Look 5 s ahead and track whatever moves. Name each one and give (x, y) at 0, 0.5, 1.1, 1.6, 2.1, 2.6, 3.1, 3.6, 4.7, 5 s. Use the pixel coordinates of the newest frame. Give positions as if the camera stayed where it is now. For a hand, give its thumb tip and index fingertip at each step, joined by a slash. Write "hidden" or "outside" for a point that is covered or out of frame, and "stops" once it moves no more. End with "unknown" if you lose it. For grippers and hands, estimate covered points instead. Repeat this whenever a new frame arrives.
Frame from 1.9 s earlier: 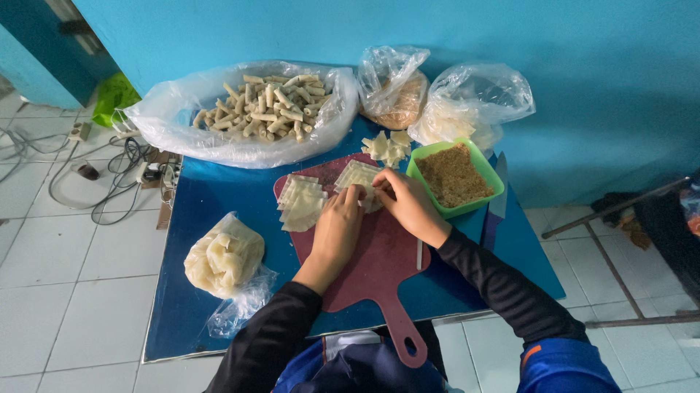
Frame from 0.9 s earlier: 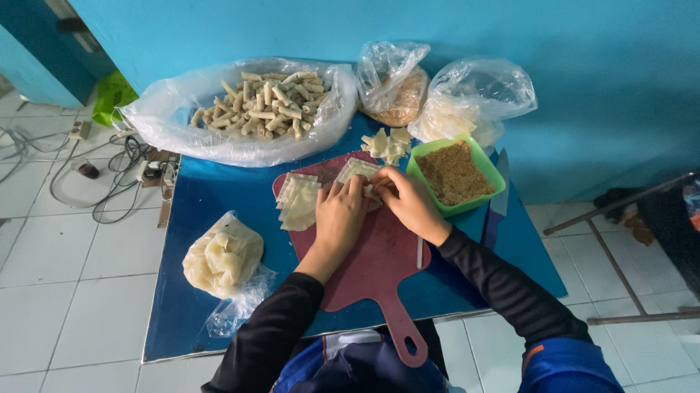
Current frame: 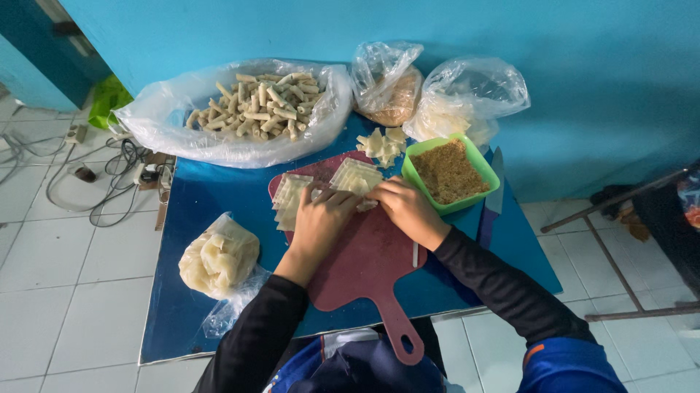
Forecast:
thin pale spring roll wrapper: (361, 186) (360, 185) (359, 182) (360, 182) (360, 182) (357, 183) (358, 180) (357, 177) (357, 166) (359, 158)
left hand: (350, 208)/(357, 198) (355, 205)/(360, 197) (361, 200)/(351, 194) (354, 194)/(352, 189) (352, 199)/(353, 195) (351, 195)/(350, 184) (353, 194)/(351, 186) (346, 188)/(349, 180) (345, 196)/(349, 187) (348, 196)/(354, 186)
right hand: (382, 201)/(370, 195) (379, 201)/(371, 196) (369, 193)/(369, 187) (371, 196)/(367, 184) (370, 198)/(368, 187) (370, 193)/(366, 181) (368, 194)/(367, 182) (365, 183)/(364, 173) (367, 176)/(361, 165) (367, 161)/(365, 146)

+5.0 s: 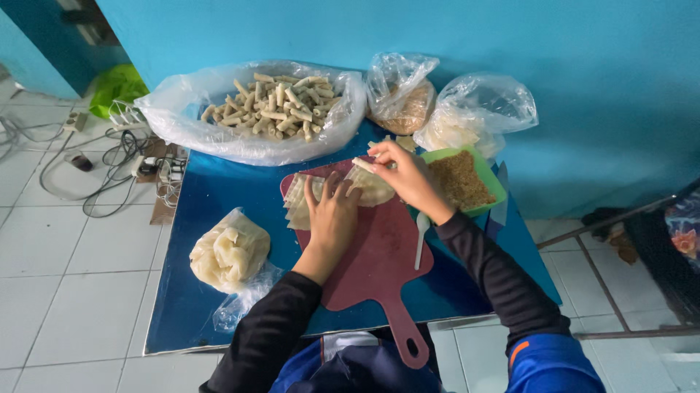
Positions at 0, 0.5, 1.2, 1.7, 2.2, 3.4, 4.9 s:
thin pale spring roll wrapper: (299, 205) (299, 205) (299, 205) (299, 205) (299, 205) (303, 204) (313, 202)
left hand: (351, 201)/(357, 192) (330, 207)/(327, 186) (295, 224)/(291, 213) (298, 219)/(289, 220) (299, 220)/(287, 218) (298, 218)/(290, 216) (304, 213)/(292, 203)
right hand: (373, 168)/(371, 154) (393, 103)/(396, 105) (441, 188)/(439, 182) (446, 178)/(449, 175) (320, 197)/(322, 195) (312, 211)/(309, 204) (331, 204)/(338, 197)

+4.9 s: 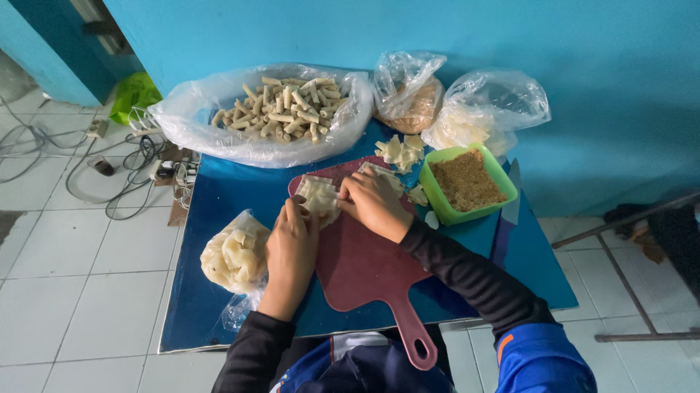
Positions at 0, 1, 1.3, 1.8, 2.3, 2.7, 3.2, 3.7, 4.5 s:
left hand: (314, 214)/(302, 204) (319, 219)/(313, 208) (318, 219)/(313, 211) (313, 227)/(314, 217) (313, 217)/(310, 217) (317, 214)/(307, 207) (312, 216)/(314, 212) (312, 215)/(310, 211) (303, 220)/(302, 197)
right hand: (340, 204)/(347, 197) (325, 208)/(324, 196) (329, 209)/(323, 202) (337, 216)/(323, 211) (332, 219)/(326, 210) (324, 209)/(321, 203) (333, 213)/(324, 204) (328, 209)/(321, 197) (319, 205)/(319, 199)

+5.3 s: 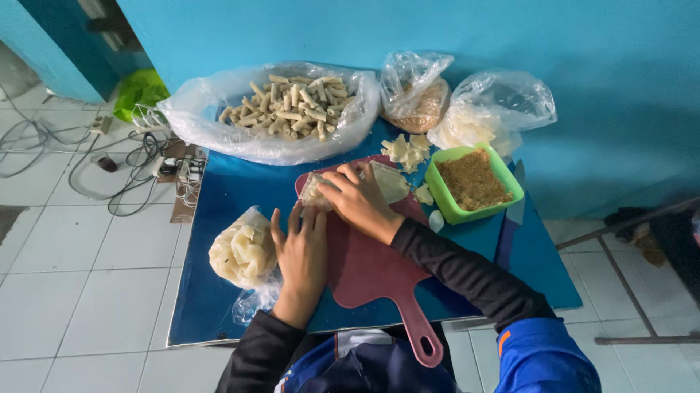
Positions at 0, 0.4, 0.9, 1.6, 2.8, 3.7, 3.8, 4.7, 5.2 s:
thin pale spring roll wrapper: (316, 191) (325, 184) (343, 174) (343, 181) hidden hidden hidden hidden hidden
left hand: (318, 227)/(320, 212) (325, 224)/(326, 210) (327, 226)/(328, 210) (327, 222)/(326, 183) (303, 221)/(300, 204) (352, 210)/(345, 198) (359, 204)/(347, 195) (371, 199)/(355, 188) (367, 196)/(361, 188)
right hand: (330, 197)/(322, 186) (334, 192)/(329, 183) (357, 173)/(344, 173) (353, 175)/(345, 177) (465, 193)/(461, 187) (414, 169)/(419, 168) (386, 179)/(389, 177) (378, 196)/(379, 190) (384, 191)/(384, 184)

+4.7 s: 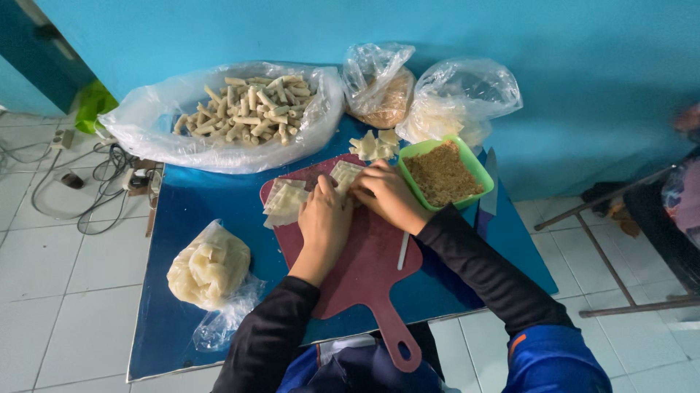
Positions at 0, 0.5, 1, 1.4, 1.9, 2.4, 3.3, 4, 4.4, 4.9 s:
left hand: (349, 197)/(331, 187) (344, 195)/(337, 187) (348, 193)/(343, 183) (358, 192)/(353, 186) (355, 192)/(350, 180) (357, 193)/(349, 181) (347, 197)/(339, 186) (351, 198)/(344, 180) (345, 205)/(348, 191) (344, 189)/(339, 189)
right hand: (355, 194)/(355, 187) (361, 188)/(360, 181) (367, 183)/(367, 179) (382, 191)/(382, 183) (380, 188)/(378, 173) (364, 183)/(363, 183) (361, 193)/(362, 190) (361, 193)/(360, 189) (363, 198)/(362, 192) (364, 195)/(358, 188)

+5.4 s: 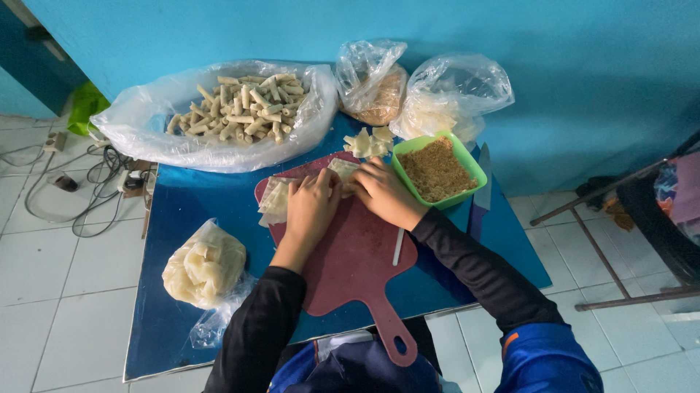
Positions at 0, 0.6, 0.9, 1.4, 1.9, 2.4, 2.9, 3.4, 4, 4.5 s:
thin pale spring roll wrapper: (345, 180) (345, 178) (346, 178) (346, 178) (345, 176) (344, 178) (345, 175) (342, 168) (350, 155) hidden
left hand: (340, 184)/(334, 180) (340, 188)/(338, 184) (342, 188)/(342, 182) (345, 188)/(339, 183) (335, 184)/(336, 176) (338, 183)/(332, 176) (336, 186)/(332, 180) (334, 183)/(333, 172) (338, 189)/(341, 180) (316, 184)/(313, 163)
right hand: (353, 189)/(353, 182) (356, 188)/(355, 180) (356, 188)/(350, 177) (354, 189)/(351, 177) (354, 183)/(349, 174) (354, 185)/(352, 175) (354, 188)/(354, 179) (356, 182)/(349, 170) (359, 164)/(359, 155) (372, 109)/(378, 108)

